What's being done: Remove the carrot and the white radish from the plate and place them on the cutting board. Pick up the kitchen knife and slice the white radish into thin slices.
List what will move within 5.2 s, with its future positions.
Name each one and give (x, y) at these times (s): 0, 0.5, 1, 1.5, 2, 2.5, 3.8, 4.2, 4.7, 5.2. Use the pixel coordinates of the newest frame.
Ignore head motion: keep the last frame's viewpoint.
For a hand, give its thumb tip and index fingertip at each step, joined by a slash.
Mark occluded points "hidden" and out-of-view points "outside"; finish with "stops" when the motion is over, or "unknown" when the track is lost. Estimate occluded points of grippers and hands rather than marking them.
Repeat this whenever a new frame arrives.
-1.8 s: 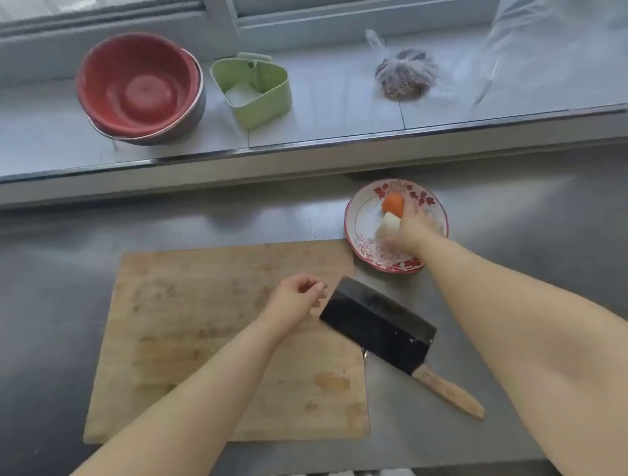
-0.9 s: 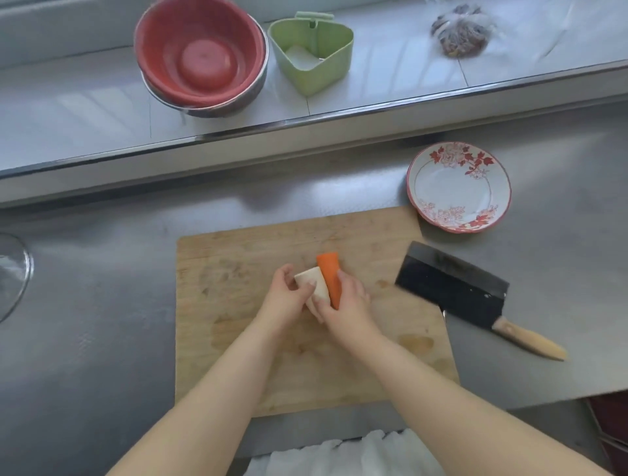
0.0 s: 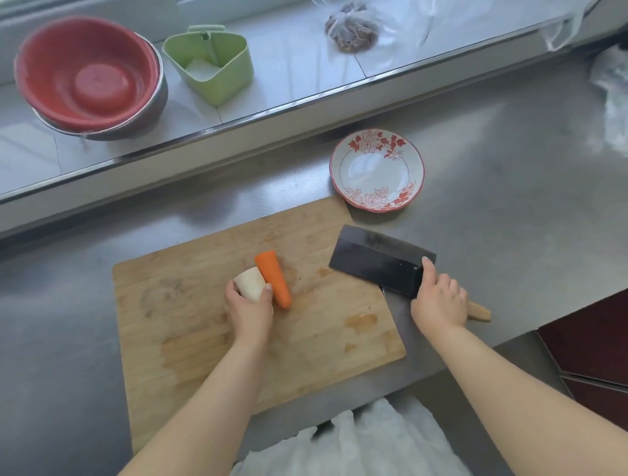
white radish piece: (250, 285) (239, 308) (217, 334) (224, 337) (223, 332) (223, 332) (217, 338) (216, 340) (216, 339) (210, 342)
cleaver with wooden handle: (385, 261) (304, 253) (253, 292) (239, 309) (240, 313) (223, 287) (203, 302) (203, 303) (192, 306) (193, 304)
left hand: (269, 283)/(233, 279) (246, 320)/(228, 294) (228, 342)/(209, 318) (200, 314)/(207, 318) (212, 330)/(213, 316) (212, 330)/(224, 329) (207, 329)/(220, 334) (205, 327)/(221, 331) (211, 326)/(216, 335) (198, 332)/(217, 334)
right hand: (420, 292)/(432, 253) (331, 285)/(327, 269) (273, 331)/(270, 325) (264, 340)/(261, 332) (265, 346)/(263, 341) (238, 342)/(240, 343) (224, 353)/(227, 354) (223, 355)/(226, 355) (220, 358)/(225, 356) (227, 357)/(228, 357)

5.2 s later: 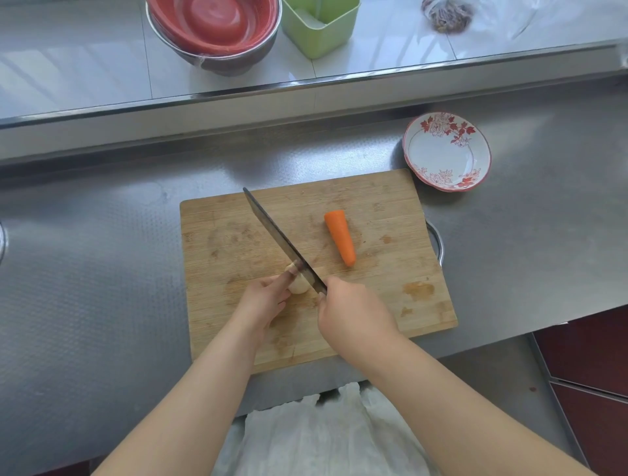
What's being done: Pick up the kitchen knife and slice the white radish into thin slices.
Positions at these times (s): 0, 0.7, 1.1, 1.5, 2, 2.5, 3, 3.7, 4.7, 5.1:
white radish piece: (297, 281) (298, 280) (298, 279) (299, 280) (299, 280) (288, 278) (316, 270) (298, 282) stops
cleaver with wooden handle: (285, 242) (280, 240) (290, 248) (286, 247) (289, 255) (307, 255) (344, 252) (319, 254) (302, 253) (295, 264)
white radish half with flat face: hidden hidden hidden hidden (313, 266) (313, 266) (363, 238) (379, 262) stops
left hand: (299, 265)/(301, 276) (298, 267)/(299, 275) (297, 262)/(295, 272) (296, 265)/(296, 272) (297, 266)/(295, 273) (271, 266)/(273, 253) (326, 280)/(307, 246) (304, 298)/(287, 276) (299, 275)/(294, 280) (296, 279)/(292, 280)
right hand: (327, 292)/(323, 294) (323, 287)/(319, 289) (330, 298)/(329, 305) (331, 300)/(325, 298) (326, 303)/(326, 303) (329, 295)/(325, 281) (357, 287)/(352, 286) (351, 286)/(343, 285) (342, 287)/(341, 292) (352, 298)/(341, 299)

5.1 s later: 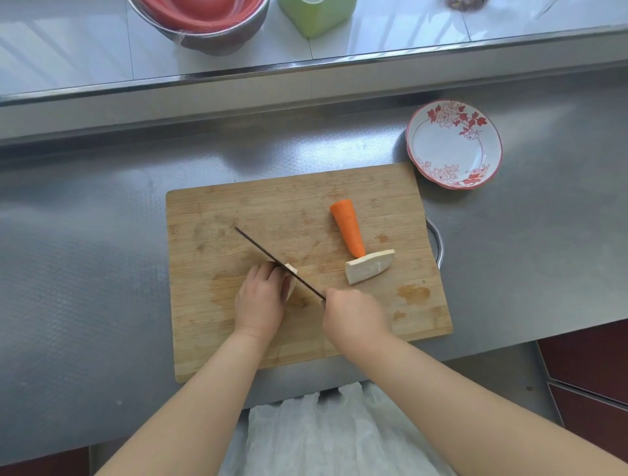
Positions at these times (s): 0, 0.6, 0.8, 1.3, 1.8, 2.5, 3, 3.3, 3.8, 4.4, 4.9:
white radish piece: (289, 281) (287, 284) (289, 286) (288, 282) (285, 291) (286, 290) (286, 283) (286, 294) (285, 286) (284, 294) (286, 289)
cleaver with wooden handle: (282, 264) (280, 265) (277, 268) (294, 249) (274, 270) (279, 276) (291, 254) (277, 279) (281, 254) (269, 274) (283, 260)
right hand: (340, 302)/(329, 302) (334, 298)/(327, 299) (336, 307)/(325, 304) (323, 283)/(329, 292) (334, 311)/(322, 305) (336, 312)/(324, 308) (322, 295)/(321, 296) (335, 316)/(322, 310) (319, 293)/(320, 294) (332, 313)/(319, 308) (321, 295)/(321, 299)

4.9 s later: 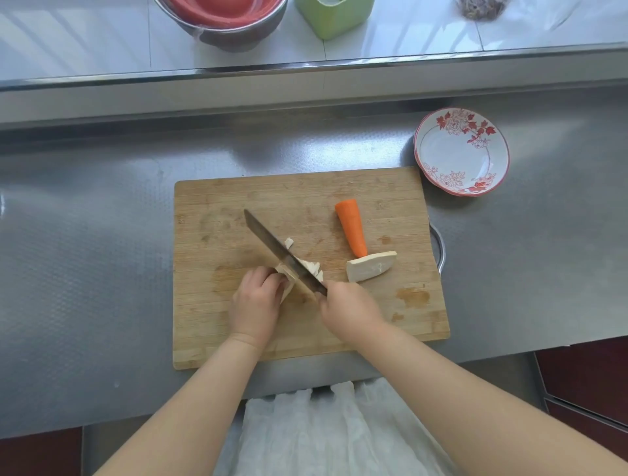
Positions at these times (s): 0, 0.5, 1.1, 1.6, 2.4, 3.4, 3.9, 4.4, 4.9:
white radish piece: (286, 284) (284, 290) (286, 287) (285, 288) (281, 292) stops
cleaver with wooden handle: (286, 255) (266, 264) (272, 267) (265, 257) (262, 266) (265, 272) (278, 257) (262, 270) (276, 270)
left hand: (284, 279)/(278, 284) (280, 281)/(275, 283) (279, 285)/(274, 285) (277, 285)/(274, 288) (275, 286)/(271, 286) (276, 285)/(270, 286) (280, 286)/(276, 290) (276, 288)/(271, 288) (275, 291)/(273, 295)
right hand: (321, 292)/(321, 296) (327, 309)/(316, 304) (323, 306)/(315, 303) (317, 298)/(311, 298) (318, 308)/(311, 305) (324, 313)/(312, 310) (313, 295)/(315, 300) (320, 313)/(309, 309) (316, 306)/(315, 311)

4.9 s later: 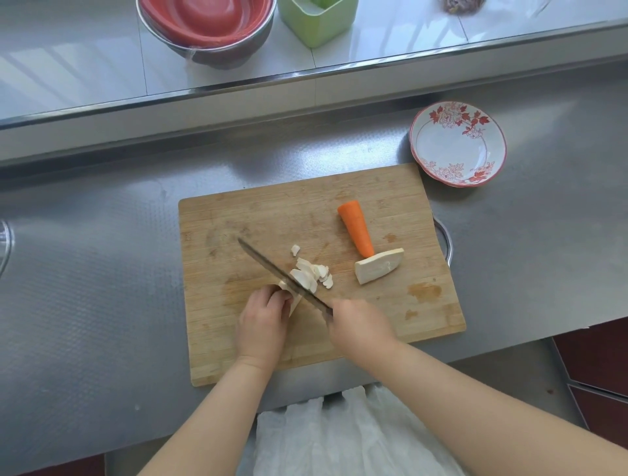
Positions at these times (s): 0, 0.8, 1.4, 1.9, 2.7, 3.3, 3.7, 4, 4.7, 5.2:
white radish piece: (293, 299) (291, 297) (290, 306) (290, 305) (288, 302) (286, 310) (288, 306) (288, 309) (287, 308) (285, 314)
cleaver with wooden handle: (286, 277) (298, 265) (274, 287) (288, 276) (279, 267) (269, 292) (273, 272) (272, 285) (271, 278) (265, 293)
left hand: (287, 298)/(284, 302) (285, 299)/(284, 304) (283, 302)/(279, 302) (285, 300)/(282, 304) (282, 304)/(280, 308) (282, 304)/(277, 304) (281, 305)/(280, 307) (276, 313)/(280, 304) (281, 305)/(277, 309) (278, 309)/(274, 303)
right hand: (329, 310)/(329, 315) (324, 303)/(331, 308) (338, 328)/(322, 321) (322, 310)/(328, 320) (313, 306)/(318, 309) (332, 326)/(323, 324) (314, 308)/(316, 311) (318, 315)/(317, 319) (316, 317)/(313, 317) (327, 332)/(316, 328)

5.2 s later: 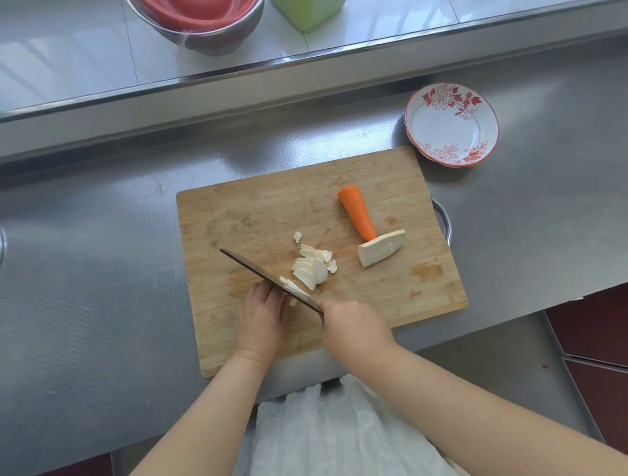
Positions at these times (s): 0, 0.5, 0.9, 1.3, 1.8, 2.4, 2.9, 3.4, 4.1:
cleaver with wooden handle: (272, 280) (285, 260) (273, 279) (273, 279) (290, 253) (275, 277) (289, 260) (274, 276) (276, 278)
right hand: (335, 313)/(324, 311) (319, 297)/(322, 301) (331, 313)/(324, 315) (334, 319)/(324, 320) (317, 292)/(323, 300) (327, 315)/(322, 319) (315, 300)/(319, 308) (322, 314)/(319, 319) (317, 312)/(317, 317)

